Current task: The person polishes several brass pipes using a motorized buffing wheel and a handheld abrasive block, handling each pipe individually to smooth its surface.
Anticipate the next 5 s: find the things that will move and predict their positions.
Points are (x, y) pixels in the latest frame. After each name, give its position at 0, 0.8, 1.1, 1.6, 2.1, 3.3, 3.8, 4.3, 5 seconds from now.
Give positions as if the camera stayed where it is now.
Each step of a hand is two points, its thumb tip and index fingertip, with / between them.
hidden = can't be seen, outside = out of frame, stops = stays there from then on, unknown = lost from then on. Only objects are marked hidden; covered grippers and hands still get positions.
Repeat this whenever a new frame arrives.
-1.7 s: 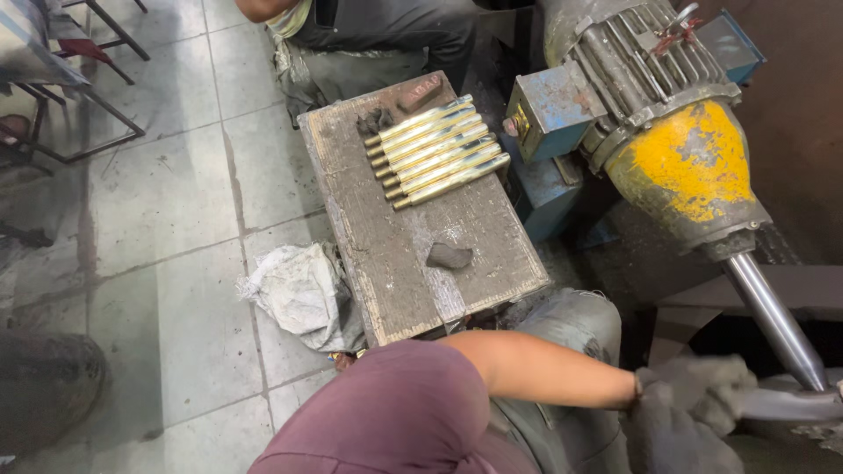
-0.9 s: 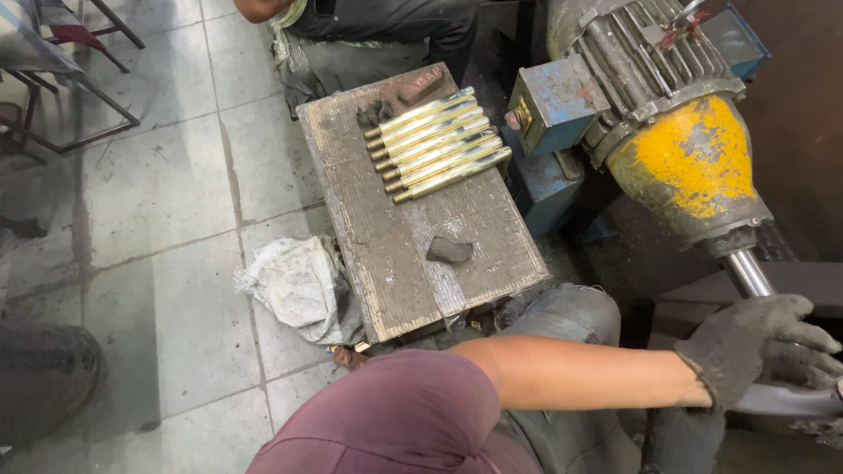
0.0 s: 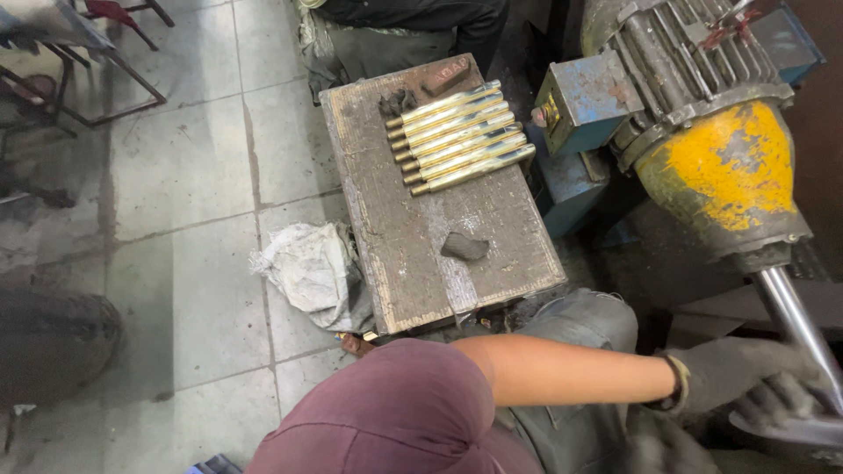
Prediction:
small dark gray cloth piece: (464, 246) (464, 246) (464, 246) (464, 246) (464, 246) (464, 246) (464, 246) (491, 245) (585, 354)
left hand: (792, 375)/(804, 384) (666, 428)/(667, 418) (673, 427)/(678, 417) (702, 430)/(709, 425) (764, 458)/outside outside (606, 390)/(642, 363) (521, 265)/(523, 255) (616, 379)/(619, 380)
right hand: (657, 411)/(677, 397) (661, 423)/(670, 405) (663, 427)/(677, 420) (632, 414)/(642, 411) outside outside outside outside outside

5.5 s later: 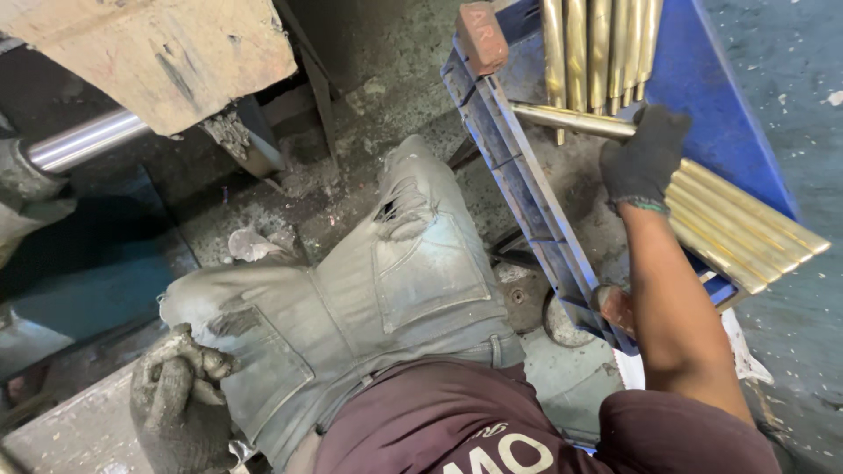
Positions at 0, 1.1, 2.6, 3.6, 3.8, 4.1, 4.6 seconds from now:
L-shaped brass pipe: (580, 122) (353, 259) (253, 225) (259, 223) (259, 215) (238, 237) (250, 209)
left hand: (179, 366)/(190, 339) (147, 322)/(196, 284) (160, 270)/(153, 264) (179, 249)/(171, 247) (177, 239)/(175, 237) (152, 277)/(137, 274) (171, 241)/(164, 244)
right hand: (619, 142)/(639, 121) (449, 224)/(453, 210) (308, 194)/(303, 188) (311, 194)/(316, 188) (306, 192)/(313, 194) (292, 200)/(302, 200) (298, 192)/(308, 192)

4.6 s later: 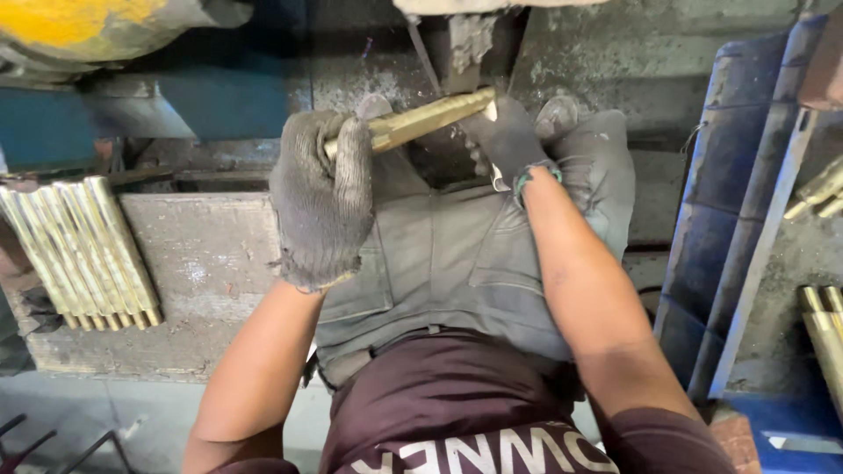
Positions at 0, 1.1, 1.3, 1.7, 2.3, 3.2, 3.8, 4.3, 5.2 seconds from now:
L-shaped brass pipe: (416, 122) (437, 132) (423, 159) (439, 145) (434, 157) (487, 188) (432, 272) (435, 274) (438, 270)
left hand: (352, 134)/(340, 131) (411, 145)/(394, 136) (395, 197)/(379, 190) (425, 171)/(400, 148) (423, 199)/(403, 181) (459, 318)/(432, 294) (437, 429)/(403, 423) (435, 433)/(409, 421) (344, 372)/(340, 369)
right hand: (457, 120)/(464, 123) (468, 121)/(482, 102) (470, 131)/(489, 111) (475, 124)/(489, 108) (482, 120)/(492, 104) (522, 101)/(541, 98) (434, 113)/(442, 101) (437, 115)/(447, 106) (494, 147)/(503, 143)

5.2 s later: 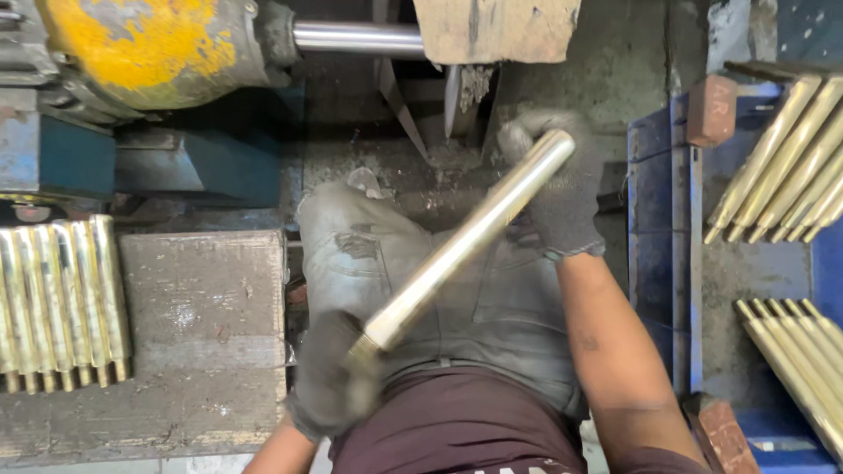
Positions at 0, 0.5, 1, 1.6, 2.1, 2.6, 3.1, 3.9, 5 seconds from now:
L-shaped brass pipe: (468, 241) (392, 145) (392, 127) (457, 213) (474, 74) (533, 222) (510, 254) (474, 153) (512, 135)
reddish-brown polishing compound bar: (711, 111) (711, 111) (711, 111) (711, 111) (711, 111) (711, 111) (711, 111) (656, 133) (471, 143)
left hand: (377, 347)/(371, 347) (277, 125)/(280, 124) (288, 105)/(289, 115) (323, 195)/(318, 171) (499, 216)/(478, 164) (408, 238)/(398, 210) (454, 261)/(453, 212) (417, 177)/(405, 162) (447, 159)/(454, 134)
right hand: (512, 137)/(520, 132) (452, 160)/(456, 148) (450, 142)/(450, 146) (505, 201)/(517, 173) (506, 256)/(525, 201) (529, 290)/(544, 262) (548, 304)/(545, 265) (674, 142)/(664, 98) (465, 152)/(451, 142)

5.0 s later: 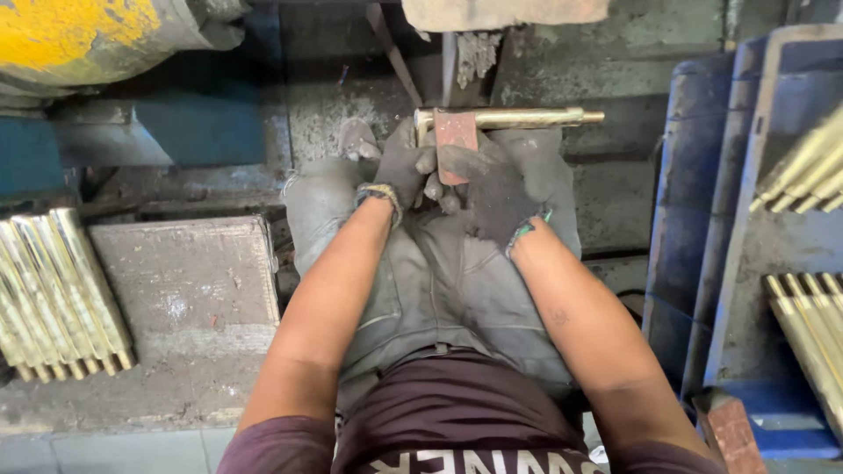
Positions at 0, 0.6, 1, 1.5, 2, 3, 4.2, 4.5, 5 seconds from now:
L-shaped brass pipe: (507, 118) (490, 131) (516, 141) (591, 163) (546, 129) (542, 107) (532, 103) (527, 109) (520, 106)
reddish-brown polishing compound bar: (456, 145) (811, 40) (775, 67) stops
left hand: (435, 147)/(442, 117) (432, 164)/(430, 135) (439, 171)/(434, 148) (492, 189)/(484, 147) (476, 161)/(472, 136) (463, 131)/(463, 125) (453, 140)/(446, 122) (449, 139)/(445, 122) (437, 140)/(432, 120)
right hand: (449, 156)/(435, 140) (747, 49)/outside (782, 113)/(805, 111) (775, 177)/(731, 163) (670, 111)/(645, 113) (639, 79)/(614, 91) (656, 79)/(628, 82) (643, 81)/(611, 87) (628, 75)/(603, 82)

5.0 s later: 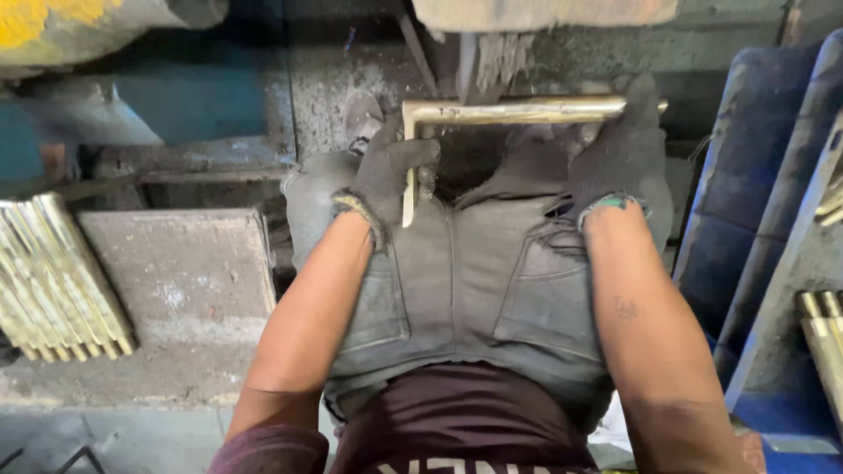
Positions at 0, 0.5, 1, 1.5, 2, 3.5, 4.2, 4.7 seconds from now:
L-shaped brass pipe: (527, 111) (516, 123) (508, 121) (516, 269) (496, 206) (501, 202) (500, 208) (518, 199)
left hand: (435, 148)/(430, 123) (424, 151)/(420, 134) (418, 149)/(414, 139) (452, 187)/(467, 146) (451, 122)/(443, 111) (465, 118)/(456, 105) (473, 122)/(463, 113) (479, 127)/(474, 107)
right hand: (651, 78)/(622, 84) (593, 115)/(592, 95) (617, 86)/(582, 93) (546, 393)/(532, 325) (505, 293)/(481, 270) (499, 279)/(484, 262) (491, 316)/(483, 299) (536, 301)/(505, 276)

